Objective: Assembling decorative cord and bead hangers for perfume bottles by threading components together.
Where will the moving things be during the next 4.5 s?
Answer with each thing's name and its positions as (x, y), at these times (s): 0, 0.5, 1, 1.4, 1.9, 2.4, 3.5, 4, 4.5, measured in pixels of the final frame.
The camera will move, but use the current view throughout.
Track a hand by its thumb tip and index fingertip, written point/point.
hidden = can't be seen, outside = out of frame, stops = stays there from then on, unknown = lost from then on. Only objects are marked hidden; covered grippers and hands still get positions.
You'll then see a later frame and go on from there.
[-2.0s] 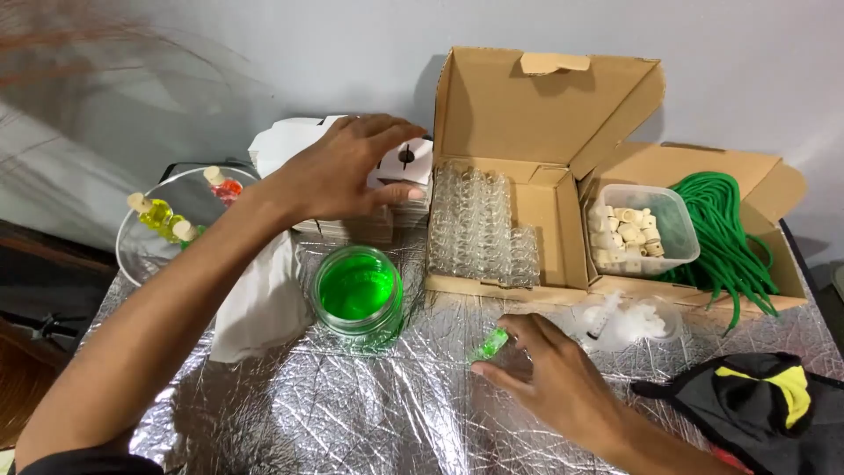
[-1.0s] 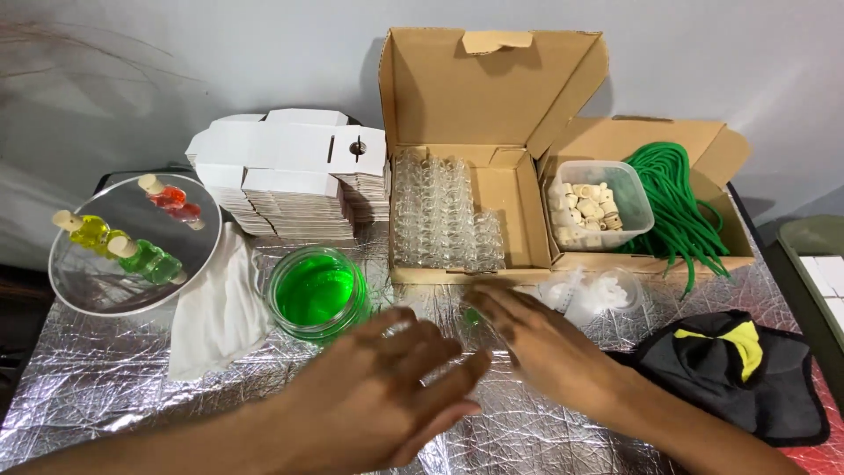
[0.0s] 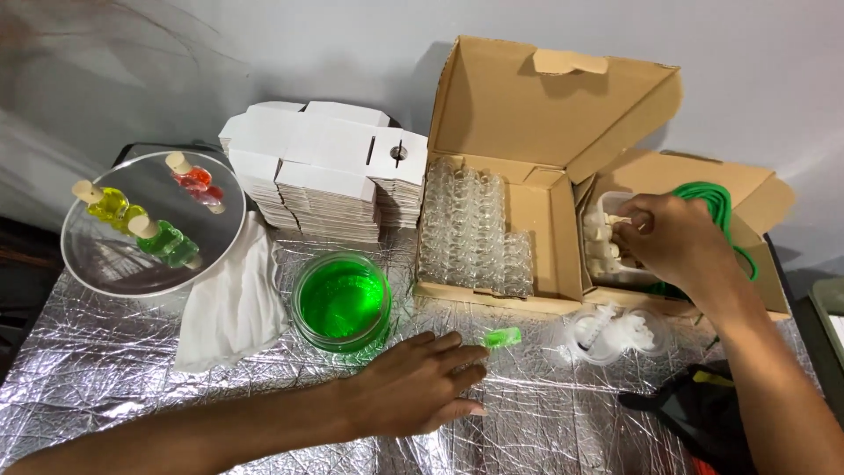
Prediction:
wooden bottle cap: (616, 222) (562, 305) (490, 416) (479, 413) (480, 408) (482, 410) (472, 397) stops
tiny wooden bead: hidden hidden hidden hidden hidden hidden (523, 403) (512, 383) (509, 387)
left hand: (481, 414)/(481, 374) (485, 437)/(509, 368) (493, 433)/(507, 417) (480, 434)/(481, 416) (476, 425)/(480, 409) (478, 425)/(494, 404) (479, 418)/(484, 396) (477, 432)/(484, 388) (480, 456)/(482, 390)
right hand: (623, 226)/(620, 223) (594, 358)/(576, 337) (598, 321)/(579, 343) (670, 243)/(635, 216) (651, 220)/(658, 240) (637, 224)/(635, 222) (533, 424)/(521, 424) (532, 399)/(523, 357) (785, 239)/(757, 237)

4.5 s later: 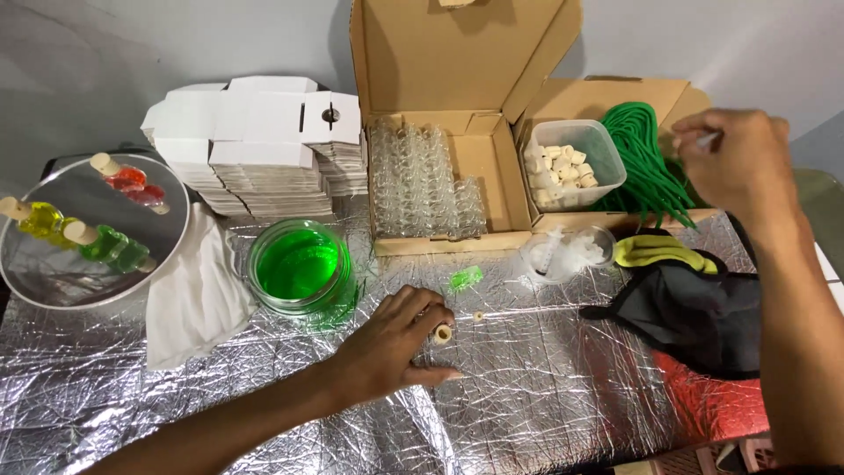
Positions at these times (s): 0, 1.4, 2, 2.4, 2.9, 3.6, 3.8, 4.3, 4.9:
wooden bottle cap: (443, 334) (442, 339) (440, 338) (441, 332) (444, 332) (448, 332) (451, 332) (461, 333) (444, 326)
green cord: hidden hidden (517, 366) (517, 366) (541, 361) (564, 360) (564, 360) (564, 360) (559, 365)
left hand: (456, 379)/(451, 323) (446, 357)/(448, 340) (447, 370)/(449, 330) (450, 352)/(447, 322) (482, 359)/(475, 324) (452, 352)/(457, 335) (439, 354)/(450, 342) (469, 352)/(466, 324) (442, 337)/(454, 320)

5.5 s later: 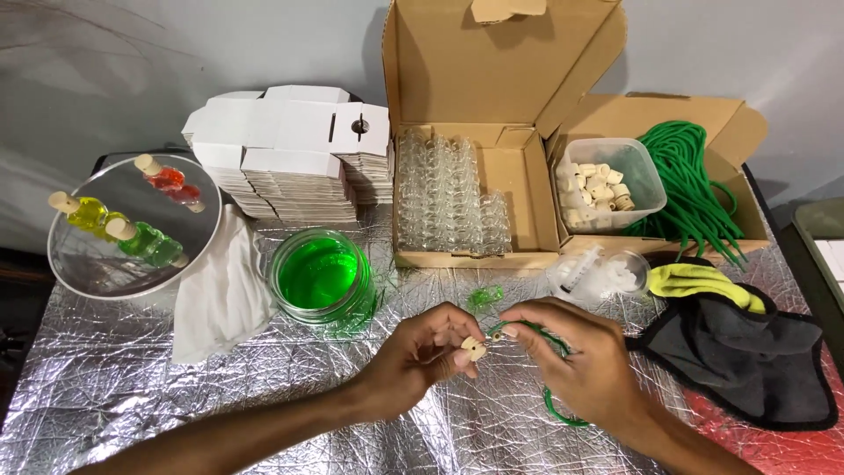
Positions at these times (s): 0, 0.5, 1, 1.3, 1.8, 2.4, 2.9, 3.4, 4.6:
wooden bottle cap: (472, 348) (449, 329) (453, 344) (446, 345) (434, 346) (433, 343) (433, 327) (442, 330) (460, 335)
green cord: (554, 376) (509, 337) (514, 364) (525, 366) (499, 363) (489, 352) (501, 348) (497, 347) (504, 355)
left hand: (470, 356)/(478, 343) (446, 335)/(453, 322) (451, 340)/(462, 348) (462, 346)/(457, 359) (459, 342)/(454, 358) (459, 335)/(449, 349) (445, 335)/(452, 320) (455, 340)/(449, 329) (455, 336)/(459, 342)
right hand: (511, 337)/(503, 316) (489, 325)/(486, 318) (486, 351)/(488, 354) (477, 364)/(480, 362) (475, 363)/(474, 364) (467, 358)/(461, 331) (490, 336)/(487, 330) (484, 341)/(482, 327) (484, 343)/(476, 344)

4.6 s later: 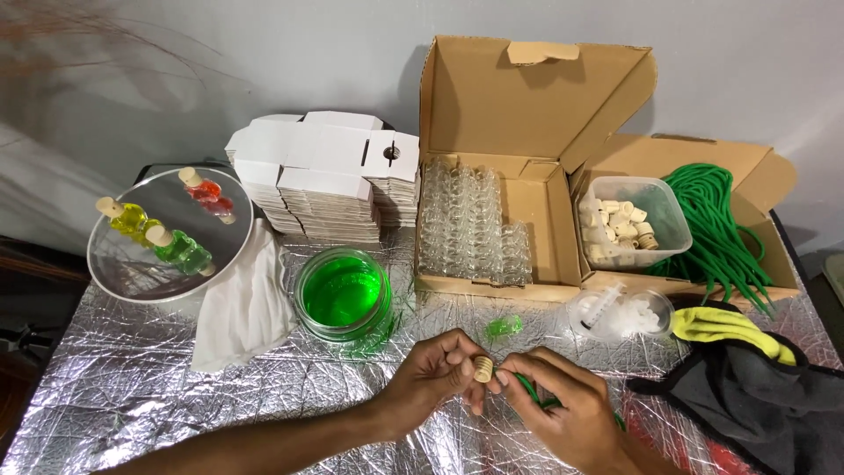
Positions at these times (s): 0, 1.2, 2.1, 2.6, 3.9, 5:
wooden bottle cap: (481, 368) (488, 366) (487, 366) (493, 381) (482, 428) hidden
green cord: (535, 393) (550, 388) (559, 394) (538, 392) (526, 409) (523, 383)
left hand: (476, 369)/(479, 375) (486, 380)/(493, 362) (487, 379)/(492, 362) (495, 393)/(499, 369) (486, 383)/(485, 385) (467, 366)/(501, 357)
right hand: (505, 378)/(497, 379) (518, 376)/(512, 355) (506, 379)/(502, 363) (494, 385)/(483, 373) (486, 423)/(483, 425) (490, 410)/(481, 396)

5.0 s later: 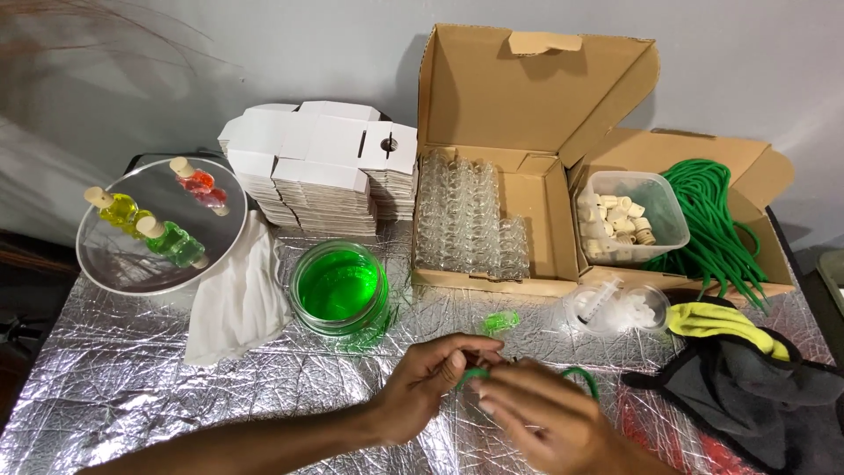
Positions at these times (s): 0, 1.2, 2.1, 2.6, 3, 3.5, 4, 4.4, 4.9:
wooden bottle cap: hidden (488, 380) (463, 359) (486, 380) (488, 387) (477, 373) (482, 376) (459, 344) (439, 321)
green cord: (521, 377) (505, 375) (481, 397) (485, 415) (507, 383) (482, 408) (505, 384) (498, 348) (523, 312)
left hand: (465, 360)/(499, 351) (487, 386)/(491, 376) (457, 351)/(473, 370) (481, 380)/(487, 384) (482, 384)/(492, 384) (469, 363)/(486, 374) (478, 377)/(485, 372) (453, 343)/(467, 349) (431, 324)/(447, 328)
right hand: (487, 404)/(479, 390) (519, 389)/(506, 356) (567, 454)/(558, 448) (481, 436)/(499, 410) (469, 422)/(483, 425) (516, 382)/(520, 348) (489, 397)/(479, 367) (531, 361)/(512, 351) (601, 305)/(595, 290)

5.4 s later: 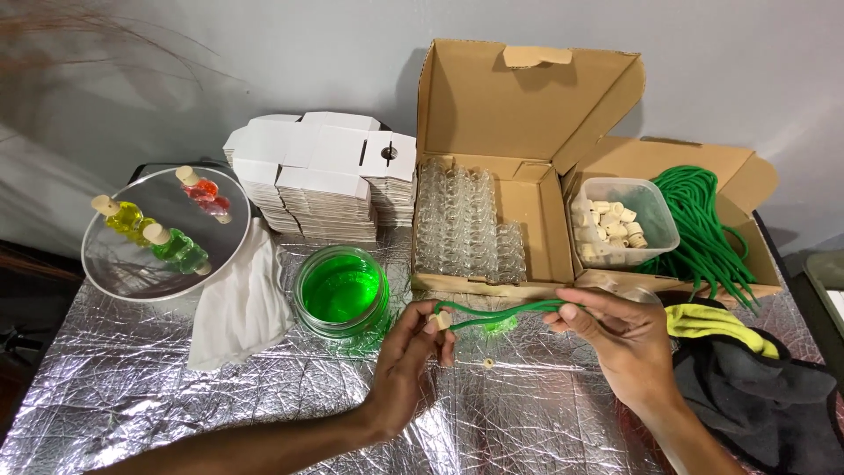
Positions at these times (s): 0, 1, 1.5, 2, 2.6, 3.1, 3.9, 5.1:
wooden bottle cap: (440, 321) hidden hidden hidden hidden hidden (474, 385) (448, 355)
green cord: (508, 313) (503, 404) (507, 407) (499, 411) (500, 410) (501, 411) (498, 406) (494, 386)
left hand: (432, 325)/(449, 323) (480, 412)/(482, 427) (483, 406)/(486, 428) (478, 400)/(482, 421) (480, 409)/(489, 414) (478, 422)/(503, 410) (488, 407)/(486, 381) (462, 357)/(476, 355)
right hand: (565, 315)/(559, 294) (506, 406)/(506, 356) (525, 383)/(512, 378) (511, 379)/(508, 362) (511, 377)/(507, 368) (508, 380)/(505, 372) (469, 427)/(475, 424) (527, 411)/(519, 428)

